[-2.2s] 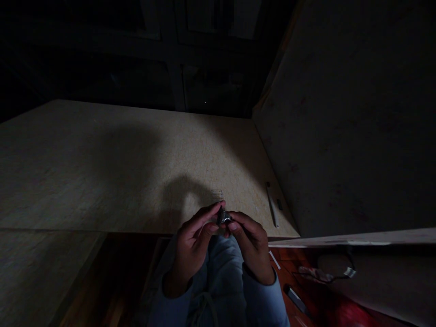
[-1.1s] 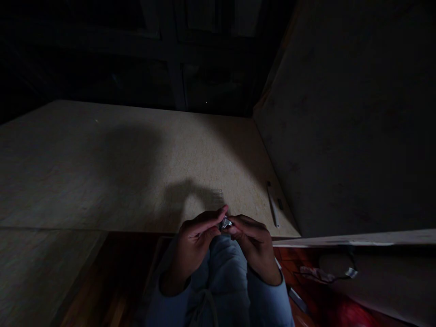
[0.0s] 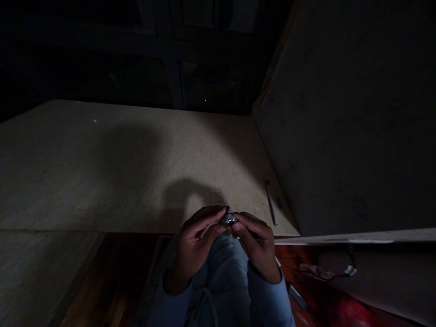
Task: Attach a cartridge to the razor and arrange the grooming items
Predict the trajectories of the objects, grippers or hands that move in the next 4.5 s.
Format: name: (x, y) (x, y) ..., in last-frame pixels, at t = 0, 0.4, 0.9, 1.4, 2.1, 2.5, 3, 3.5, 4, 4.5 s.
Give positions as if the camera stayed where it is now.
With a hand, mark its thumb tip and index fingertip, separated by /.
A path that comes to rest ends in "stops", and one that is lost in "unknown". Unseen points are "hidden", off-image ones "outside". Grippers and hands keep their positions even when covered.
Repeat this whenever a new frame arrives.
black and silver razor: (230, 219) (228, 225) (227, 226) (226, 226) (227, 226) (226, 225) (227, 225) stops
left hand: (224, 225)/(227, 213) (223, 237)/(221, 219) (220, 232)/(219, 215) (220, 230)/(221, 217) (222, 234)/(221, 215) (217, 231)/(219, 213) (216, 230)/(220, 215) (220, 232)/(222, 218) stops
right hand: (234, 224)/(224, 218) (231, 230)/(221, 221) (228, 231)/(220, 221) (228, 230)/(221, 219) (229, 230)/(225, 217) (228, 231)/(227, 219) (229, 232)/(229, 219) (229, 233)/(227, 221) (232, 234)/(230, 224) (232, 236)/(230, 225)

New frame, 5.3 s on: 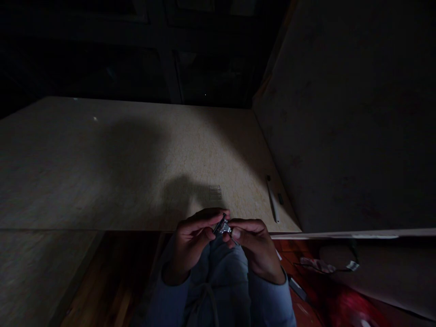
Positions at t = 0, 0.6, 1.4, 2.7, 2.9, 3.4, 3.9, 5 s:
black and silver razor: (225, 228) (228, 230) (228, 227) (227, 229) (230, 228) (230, 226) (230, 222) (259, 213)
left hand: (216, 233)/(221, 218) (217, 234)/(224, 218) (221, 233)/(225, 216) (219, 231)/(227, 220) (223, 232)/(230, 219) (227, 231)/(230, 219) (228, 225)/(230, 214) (213, 204)/(211, 196)
right hand: (231, 232)/(224, 227) (234, 235)/(227, 227) (233, 231)/(226, 228) (233, 236)/(229, 228) (235, 236)/(230, 227) (234, 233)/(230, 224) (235, 229)/(230, 221) (262, 212)/(255, 208)

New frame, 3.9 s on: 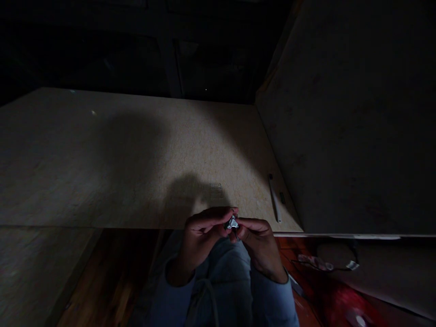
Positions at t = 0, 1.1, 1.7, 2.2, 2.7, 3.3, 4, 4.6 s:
black and silver razor: (233, 223) (262, 213) (271, 200) (264, 184) (264, 184) (263, 193) stops
clear plastic cartridge tray: (216, 191) (216, 191) (216, 191) (218, 189) (224, 191) (255, 197) (294, 218) (293, 219)
left hand: (230, 227)/(233, 215) (215, 203)/(212, 195) (216, 201)/(211, 181) (215, 195)/(213, 179) (223, 199)/(224, 183) (250, 206)/(251, 187) (289, 223)/(290, 209) (285, 220)/(289, 207)
right hand: (238, 230)/(232, 221) (265, 212)/(257, 207) (272, 204)/(268, 201) (265, 186)/(262, 186) (262, 186)/(261, 187) (279, 209)/(273, 209) (302, 226)/(291, 225) (295, 223)/(287, 220)

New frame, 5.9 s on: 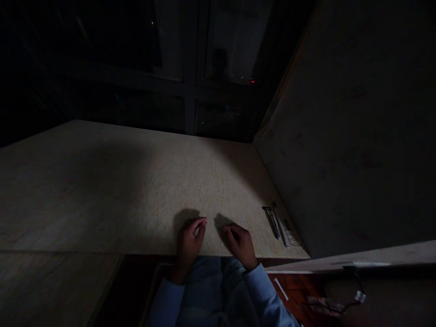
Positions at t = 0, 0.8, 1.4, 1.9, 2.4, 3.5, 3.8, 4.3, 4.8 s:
right hand: (226, 228)/(222, 233) (226, 230)/(221, 233) (226, 229)/(221, 233) (226, 230)/(221, 233) (226, 230)/(222, 234) (251, 236)/(245, 233) (287, 232)/(282, 226) (290, 222)/(285, 222) (288, 221)/(282, 220)

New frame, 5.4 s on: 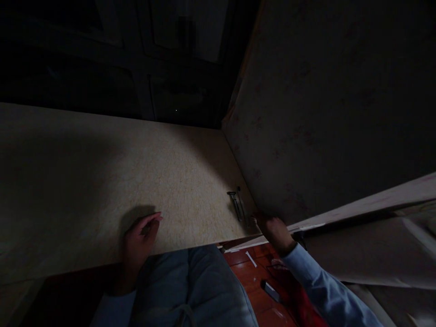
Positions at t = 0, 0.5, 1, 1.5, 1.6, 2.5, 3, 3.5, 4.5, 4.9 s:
clear plastic cartridge tray: (251, 222) (251, 223) (251, 222) (250, 223) (250, 223) (253, 223) (199, 220) (155, 218) stops
small razor cartridge: hidden hidden hidden hidden hidden hidden (201, 218) (159, 218) (158, 221) (158, 221)
right hand: (261, 224)/(252, 217) (262, 227)/(254, 222) (262, 227)/(251, 217) (261, 228)/(249, 222) (261, 228)/(250, 223) (258, 224)/(257, 223) (203, 228)/(206, 216) (160, 228)/(164, 216) (163, 230)/(159, 222) (164, 231)/(158, 223)

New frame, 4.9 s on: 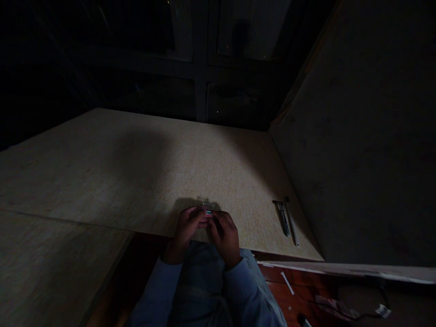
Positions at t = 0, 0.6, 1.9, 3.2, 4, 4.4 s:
clear plastic cartridge tray: (207, 209) (207, 209) (207, 207) (194, 203) (190, 201) (180, 201)
small razor cartridge: (208, 212) (209, 211) (208, 210) (196, 207) (190, 202) (180, 202)
left hand: (210, 210)/(207, 210) (210, 208)/(208, 211) (208, 208)/(208, 210) (199, 208)/(195, 206) (191, 202)/(188, 202) (190, 207)/(186, 202)

